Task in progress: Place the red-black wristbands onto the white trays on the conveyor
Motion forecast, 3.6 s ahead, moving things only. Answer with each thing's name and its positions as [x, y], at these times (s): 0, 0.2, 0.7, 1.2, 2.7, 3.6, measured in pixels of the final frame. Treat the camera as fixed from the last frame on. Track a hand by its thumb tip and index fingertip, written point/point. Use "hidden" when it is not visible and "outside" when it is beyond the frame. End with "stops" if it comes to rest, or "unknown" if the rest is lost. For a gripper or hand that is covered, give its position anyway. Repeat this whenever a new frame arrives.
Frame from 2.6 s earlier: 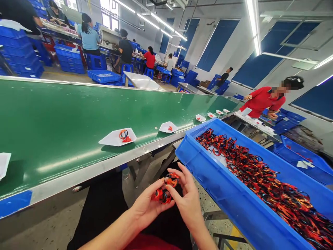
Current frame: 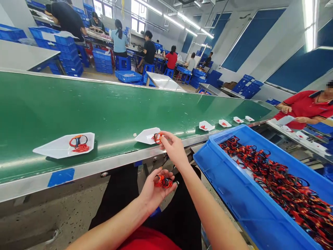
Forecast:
bunch of red-black wristbands: [163, 182] [161, 180] [170, 179] [173, 179] [164, 179] [179, 179]
red-black wristband: [158, 139] [146, 134] stops
left hand: [163, 168]/[166, 172] [160, 167]/[165, 170] [162, 166]/[171, 173] [171, 173]/[174, 173] [160, 164]/[167, 167] [174, 175]/[176, 172]
right hand: [162, 138]/[160, 134] [164, 151]/[162, 144] [168, 183]/[167, 171] [177, 177]/[178, 167] [182, 144]/[184, 135] [184, 176]/[181, 174]

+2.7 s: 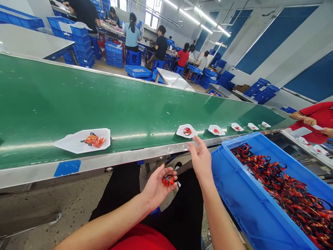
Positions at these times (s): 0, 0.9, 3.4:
bunch of red-black wristbands: [168, 181] [189, 184] [134, 132]
left hand: [165, 165]/[173, 169] [180, 178]/[182, 175] unknown
right hand: [190, 146]/[194, 137] [190, 180]/[186, 178] [231, 163]/[235, 151]

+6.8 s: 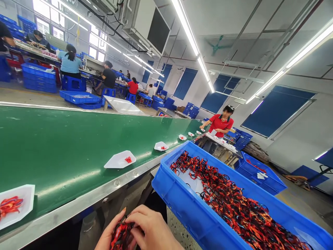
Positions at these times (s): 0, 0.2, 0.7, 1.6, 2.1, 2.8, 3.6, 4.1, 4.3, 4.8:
bunch of red-black wristbands: [122, 235] [122, 234] [116, 242] [111, 249] [107, 240] [114, 246] [110, 238] [110, 234] [109, 232] [114, 238]
red-black wristband: hidden hidden [132, 209] [122, 217] [62, 186] outside stops
red-black wristband: hidden hidden hidden hidden hidden hidden [128, 209] [104, 175] hidden hidden
left hand: [130, 215]/[128, 219] [129, 213]/[129, 216] [124, 210]/[128, 212] [122, 214]/[123, 224] [111, 209]/[116, 217] [119, 207]/[130, 220] [115, 211]/[120, 215] [111, 210]/[116, 214] [108, 210]/[113, 213] [118, 210]/[125, 215]
right hand: [134, 231]/[122, 226] [138, 227]/[127, 219] [144, 204]/[146, 195] [132, 213]/[132, 205] [70, 186]/[59, 185] [129, 212]/[123, 214] [135, 205]/[134, 201] [115, 169]/[114, 166] [113, 183]/[112, 176] [127, 224]/[121, 221]

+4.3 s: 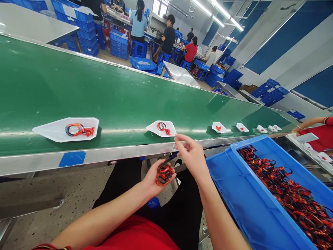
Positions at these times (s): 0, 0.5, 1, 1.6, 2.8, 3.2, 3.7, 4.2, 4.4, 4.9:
bunch of red-black wristbands: [164, 174] [170, 181] [168, 186] [167, 187] [167, 191] [169, 197] [168, 195] [169, 202] [168, 202] [164, 178]
red-black wristband: hidden hidden [185, 172] [197, 175] [195, 128] stops
red-black wristband: hidden hidden hidden hidden [187, 175] [191, 179] [193, 176] [195, 179] [194, 178] [194, 143]
left hand: [165, 160]/[169, 164] [173, 164]/[178, 170] [178, 168]/[182, 172] [181, 173]/[181, 173] [179, 169]/[186, 175] [181, 170]/[187, 180] [180, 170]/[188, 178] [180, 166]/[197, 181] [179, 166]/[196, 181] [165, 161]/[171, 164]
right hand: [176, 142]/[174, 136] [181, 178]/[176, 173] [185, 175]/[183, 172] [188, 175]/[185, 180] [185, 176]/[183, 169] [189, 178]/[184, 172] [190, 177]/[187, 174] [188, 180]/[184, 175] [186, 180]/[183, 175] [196, 145]/[196, 142]

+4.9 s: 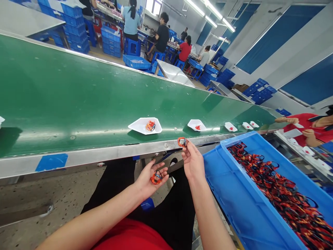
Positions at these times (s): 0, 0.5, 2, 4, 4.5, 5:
bunch of red-black wristbands: [157, 178] [157, 168] [159, 175] hidden [123, 121] [123, 121]
red-black wristband: [183, 142] [170, 131] [170, 131] [170, 131] [170, 131] hidden
left hand: [157, 161]/[164, 164] [158, 156]/[167, 159] [159, 158]/[172, 164] [188, 192]/[192, 194] [178, 187]/[181, 190] [177, 184]/[178, 189]
right hand: [188, 143]/[187, 140] [183, 148]/[184, 142] [161, 183]/[166, 170] unknown

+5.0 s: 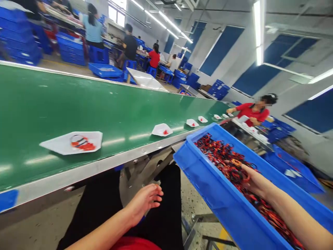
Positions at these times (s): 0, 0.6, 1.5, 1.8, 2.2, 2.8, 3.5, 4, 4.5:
bunch of red-black wristbands: [237, 174] [254, 172] [121, 239] [121, 241] [127, 243] [133, 249] outside outside outside
red-black wristband: hidden hidden hidden hidden hidden [148, 206] [147, 198] [49, 161] [49, 161]
right hand: [241, 164]/[233, 164] [254, 164]/[252, 163] [119, 247]/[116, 231] [126, 241]/[123, 239] [142, 219]/[141, 206] [155, 210]/[151, 192] [154, 202]/[151, 186] [87, 162]/[81, 142] unknown

